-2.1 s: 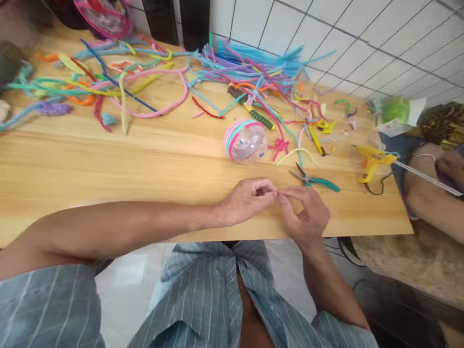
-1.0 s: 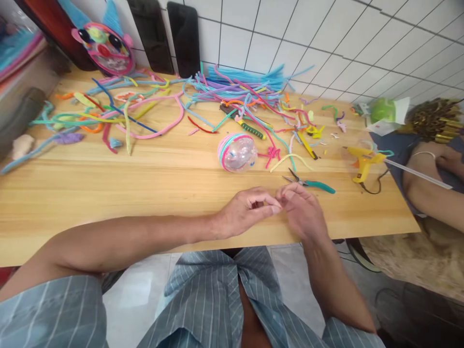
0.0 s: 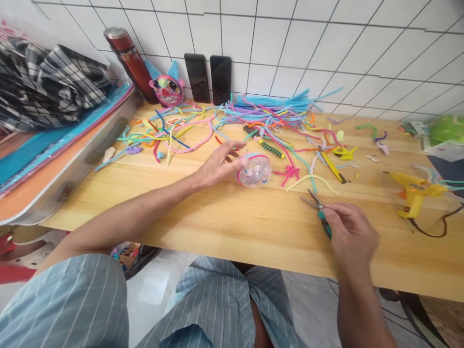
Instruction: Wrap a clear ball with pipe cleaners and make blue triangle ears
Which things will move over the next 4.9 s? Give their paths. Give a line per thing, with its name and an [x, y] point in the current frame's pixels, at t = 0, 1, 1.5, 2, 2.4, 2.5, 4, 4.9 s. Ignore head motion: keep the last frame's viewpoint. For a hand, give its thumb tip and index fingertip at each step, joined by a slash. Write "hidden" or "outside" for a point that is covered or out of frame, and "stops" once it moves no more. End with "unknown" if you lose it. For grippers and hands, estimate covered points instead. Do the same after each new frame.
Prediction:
clear ball wrapped with pipe cleaners: [254, 169] [259, 179] stops
tiny pink pipe cleaner piece: [323, 206] [261, 176] [260, 178] hidden hidden hidden hidden hidden
left hand: [249, 161]/[245, 147] [264, 199]/[265, 164] [264, 197]/[266, 165] [263, 195]/[264, 165] [263, 194]/[265, 165] [263, 197]/[266, 166] [264, 200]/[270, 169] [264, 200]/[269, 169]
right hand: [324, 208]/[323, 206] [262, 176]/[255, 177] [262, 179]/[253, 180] [269, 180]/[257, 174] [263, 178]/[256, 179] [261, 177]/[257, 179] [265, 179]/[264, 184] [263, 181]/[258, 181]

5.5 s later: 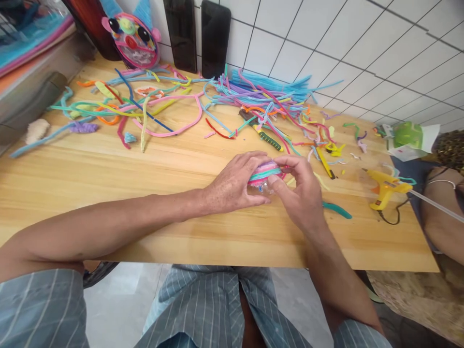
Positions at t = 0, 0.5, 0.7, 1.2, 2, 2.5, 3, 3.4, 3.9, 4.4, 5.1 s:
clear ball wrapped with pipe cleaners: [264, 178] [261, 178] [260, 177] [263, 179] [262, 177] [261, 176] [259, 171] [257, 173] [259, 171] [256, 165] [256, 165]
yellow hot glue gun: [389, 187] [389, 187] [389, 187] [389, 187] [389, 187] [389, 187] [389, 187] [389, 187] [405, 174] [333, 170] [315, 186]
left hand: [267, 201]/[273, 163] [265, 177]/[270, 161] [264, 176]/[266, 159] [261, 174]/[270, 162] [266, 211]/[271, 157] [266, 201]/[267, 156] [263, 194]/[257, 150] [261, 193]/[261, 151] [262, 195]/[263, 151] [262, 186]/[261, 146] [263, 187]/[260, 147]
right hand: [270, 177]/[272, 162] [268, 175]/[272, 161] [271, 172]/[272, 160] [268, 173]/[270, 163] [275, 173]/[272, 168] [282, 171]/[279, 172] [293, 183]/[291, 187] [388, 201]/[397, 206] [380, 170]/[384, 177] [312, 181]/[309, 176] [298, 191]/[298, 189]

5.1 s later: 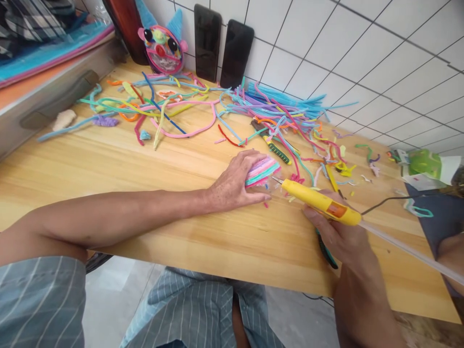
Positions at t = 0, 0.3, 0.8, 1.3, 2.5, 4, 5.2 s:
right hand: [304, 207]/[304, 205] [302, 207]/[302, 205] [302, 206]/[304, 207] [303, 205]/[307, 209] [302, 206]/[304, 208] [304, 206]/[307, 209] [303, 206]/[310, 213]

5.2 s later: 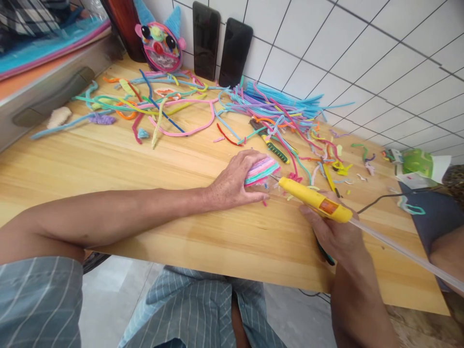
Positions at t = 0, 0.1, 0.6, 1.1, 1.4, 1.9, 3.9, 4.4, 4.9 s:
yellow hot glue gun: [317, 201] [319, 200] [318, 200] [319, 200] [316, 201] [316, 203] [387, 194] [418, 219] [402, 219]
right hand: [301, 204]/[308, 211] [301, 204]/[307, 209] [302, 204]/[307, 210] [301, 204]/[308, 211] [300, 205]/[307, 213] [300, 205]/[305, 212] [357, 199]/[347, 198] [399, 208]/[398, 221] [375, 222]/[386, 235]

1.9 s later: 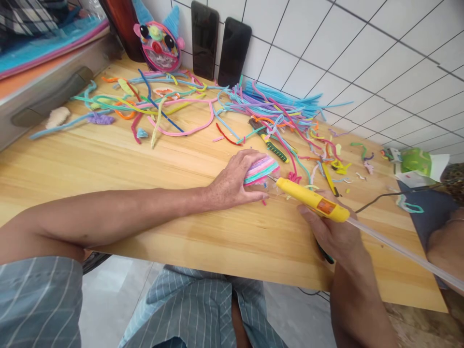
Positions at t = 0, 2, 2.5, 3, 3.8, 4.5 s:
yellow hot glue gun: [315, 201] [385, 192] [417, 217] [400, 217] [376, 217] [376, 217]
tiny pink pipe cleaner piece: [264, 202] [264, 202] [264, 202] [264, 202] [272, 205] [277, 208]
right hand: [299, 204]/[304, 211] [355, 198]/[346, 196] [398, 206]/[396, 220] [373, 221]/[385, 233] [275, 205]/[273, 204] [276, 209]/[276, 211]

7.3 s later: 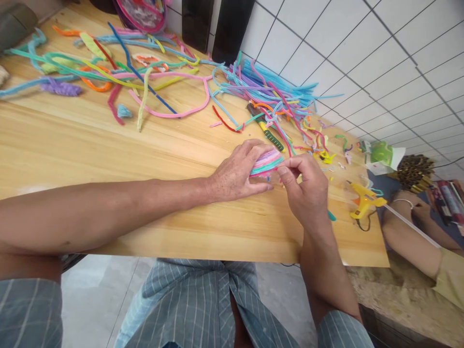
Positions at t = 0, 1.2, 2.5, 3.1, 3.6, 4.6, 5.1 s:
left hand: [267, 185]/[277, 151] [268, 186]/[276, 151] [267, 186]/[275, 151] [268, 186]/[276, 151] [270, 186]/[276, 150] [274, 190]/[276, 151] [268, 175]/[267, 152]
right hand: [279, 166]/[280, 172] [280, 166]/[281, 174] [277, 167]/[279, 175] [284, 175]/[277, 168] [281, 183]/[275, 166] [280, 172]/[281, 160] [268, 180]/[279, 160]

